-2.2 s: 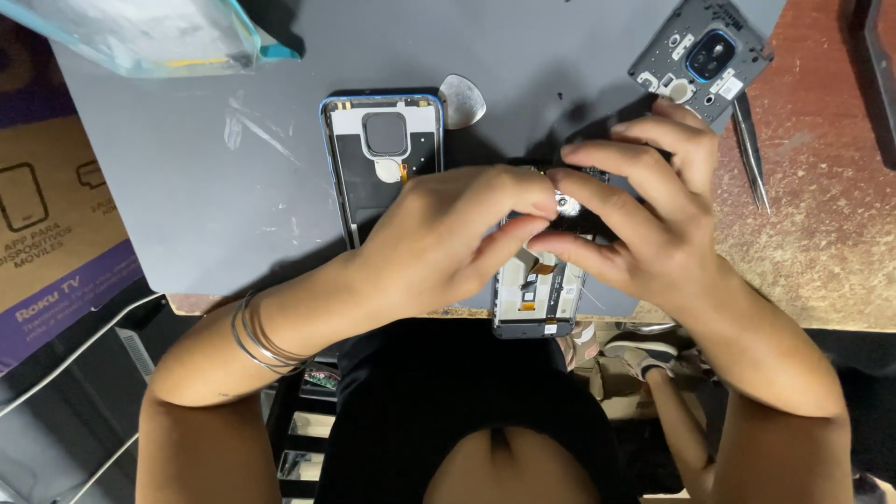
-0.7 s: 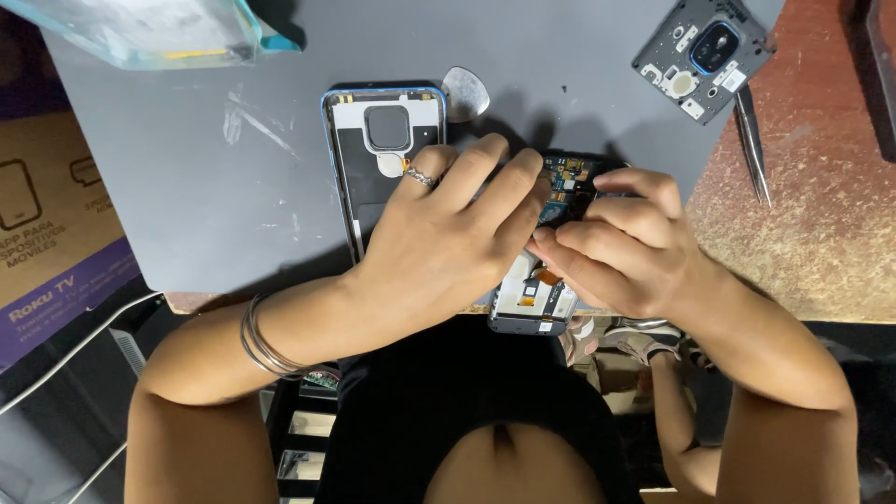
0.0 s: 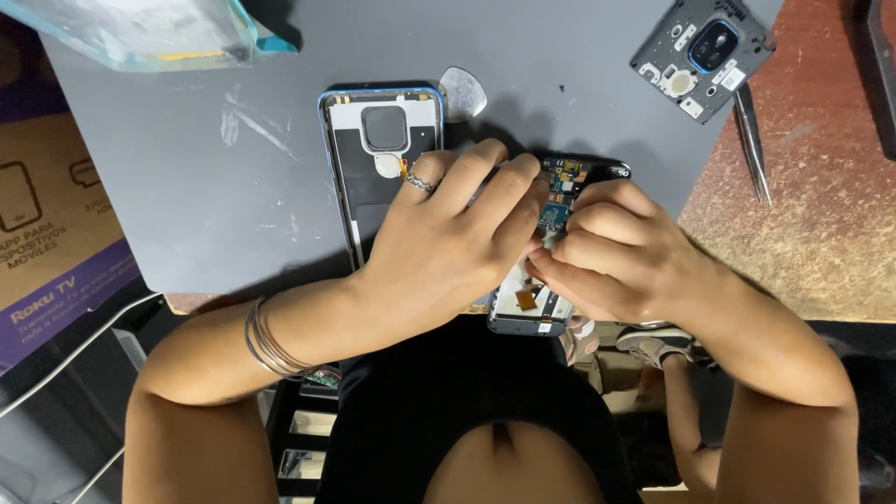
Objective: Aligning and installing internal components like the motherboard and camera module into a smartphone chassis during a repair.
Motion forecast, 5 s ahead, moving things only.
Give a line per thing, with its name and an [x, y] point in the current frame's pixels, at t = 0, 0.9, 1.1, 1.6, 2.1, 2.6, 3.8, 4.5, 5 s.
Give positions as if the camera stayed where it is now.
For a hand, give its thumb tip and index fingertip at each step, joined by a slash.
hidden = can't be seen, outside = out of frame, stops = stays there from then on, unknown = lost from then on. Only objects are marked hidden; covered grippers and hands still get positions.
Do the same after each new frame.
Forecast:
open smartphone chassis with motherboard: [553, 245] [559, 246] [557, 247] [558, 249] [567, 251] [571, 253] [574, 257] [585, 263] [580, 266]
left hand: [518, 196]/[522, 191] [555, 236]/[537, 184] [541, 211]/[540, 182] [543, 223]/[540, 174] [553, 205]/[551, 187] [555, 198]/[541, 204] [548, 221]/[579, 183] [547, 219]/[575, 194] [559, 227]/[568, 195]
right hand: [533, 253]/[543, 255] [547, 287]/[565, 277] [557, 291]/[576, 279] [670, 177]/[675, 182] [667, 178]/[667, 174] [679, 158]/[689, 163] [671, 220]/[670, 229] [581, 316]/[596, 292] [671, 232]/[682, 205]

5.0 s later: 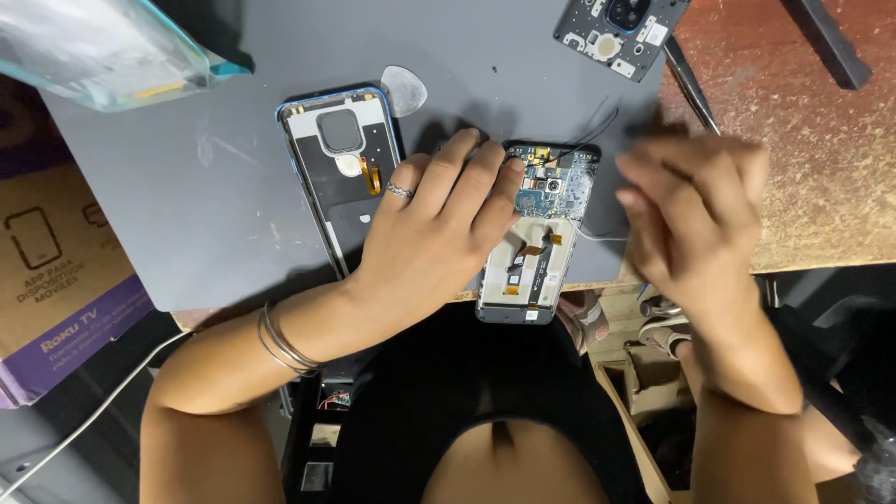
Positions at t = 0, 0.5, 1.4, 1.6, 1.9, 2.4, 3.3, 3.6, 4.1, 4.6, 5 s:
black motherboard cover with camera lens: [620, 24] [620, 24] [620, 24] [620, 24] [620, 24] [620, 24] [620, 24] [620, 24] [621, 10] [592, 131] [550, 191]
left hand: [512, 198]/[512, 166] [502, 195]/[503, 163] [485, 197]/[507, 174] [486, 200]/[510, 176] [496, 191]/[505, 181] [504, 179]/[503, 186] [522, 191]/[504, 181] [525, 219]/[506, 179] [516, 217]/[502, 182] [517, 185]/[485, 135] [510, 195]/[522, 174]
right hand: [621, 187]/[628, 160] [579, 183]/[597, 190] [519, 235]/[530, 222] [518, 230]/[524, 223] [516, 232]/[517, 223] [522, 247]/[518, 224] [524, 261]/[530, 252] [643, 185]/[661, 162] [615, 67]/outside [604, 182]/[651, 92] [582, 209]/[602, 135]

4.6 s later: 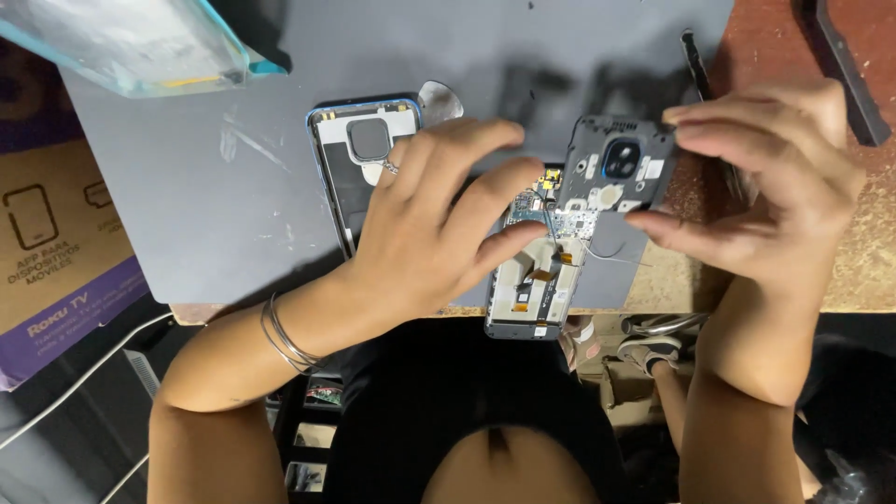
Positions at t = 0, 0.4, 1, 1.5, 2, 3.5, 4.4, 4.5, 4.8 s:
black motherboard cover with camera lens: [617, 165] [581, 218] [596, 186] [574, 198] [563, 200] [575, 191] [568, 181] stops
left hand: [550, 217]/[526, 167] [545, 229]/[561, 210] [559, 254]/[562, 250] [543, 242]/[563, 159] [536, 236]/[560, 172] [541, 208]/[565, 186] [529, 214]/[559, 178] stops
right hand: [627, 219]/[685, 139] [605, 243]/[637, 177] [627, 201]/[660, 160] [589, 193]/[584, 171] [567, 201]/[580, 165] [583, 224]/[590, 166] [582, 239]/[592, 174] [585, 236]/[594, 170] [592, 238]/[594, 179]

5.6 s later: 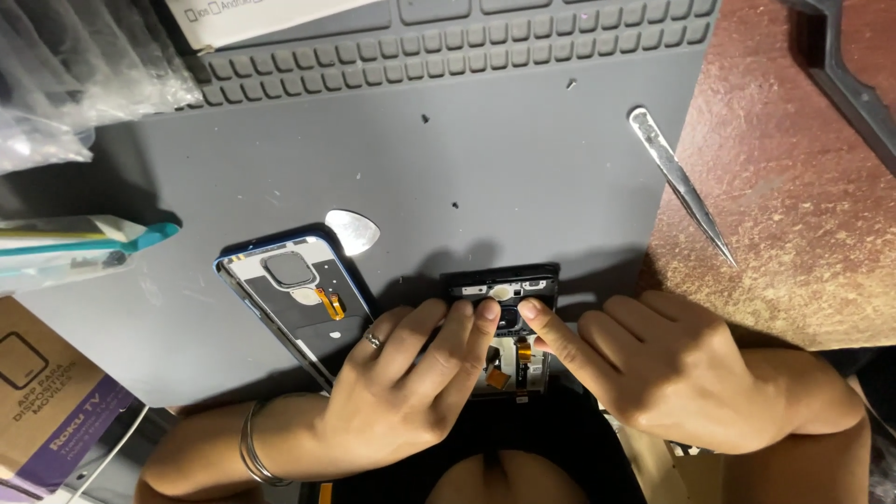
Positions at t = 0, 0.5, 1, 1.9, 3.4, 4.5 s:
black motherboard cover with camera lens: [503, 307] [500, 308] [489, 316] [480, 329] [492, 313] [493, 317]
left hand: [461, 348]/[489, 307] [481, 367]/[510, 330] [474, 390]/[494, 333] [480, 420]/[488, 364] [502, 382]/[517, 344] [512, 383]/[520, 345]
right hand: [586, 318]/[525, 307] [569, 312]/[522, 303] [524, 347]/[515, 307] [515, 350]/[512, 337] [533, 355]/[550, 301] [537, 354]/[537, 291]

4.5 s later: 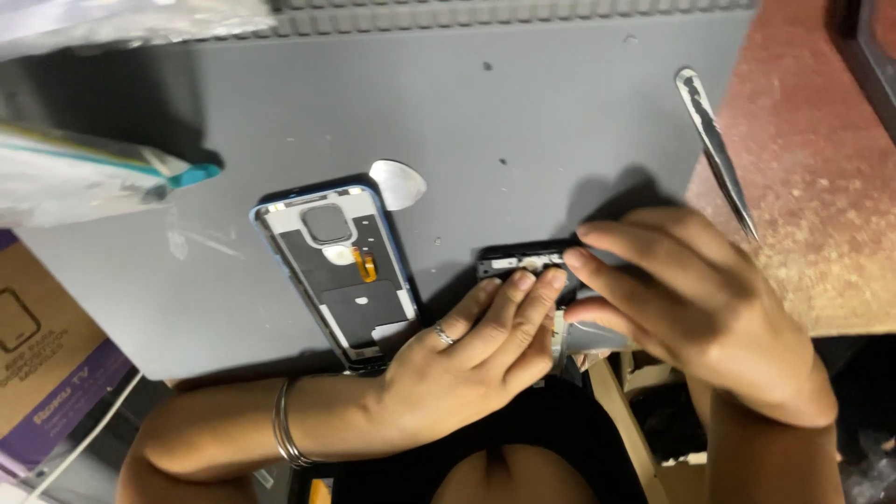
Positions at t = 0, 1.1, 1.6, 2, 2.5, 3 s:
black motherboard cover with camera lens: [528, 283] [513, 283] [521, 284] [530, 294] [534, 309] [535, 302]
left hand: [546, 348]/[552, 312] [523, 352]/[542, 312] [535, 356]/[542, 322] [536, 341]/[545, 323] [502, 320]/[560, 290] [518, 317]/[547, 284]
right hand: [569, 321]/[577, 254] [546, 319]/[560, 268] [564, 330]/[571, 257] [572, 340]/[575, 262] [558, 346]/[563, 278] [560, 336]/[566, 272]

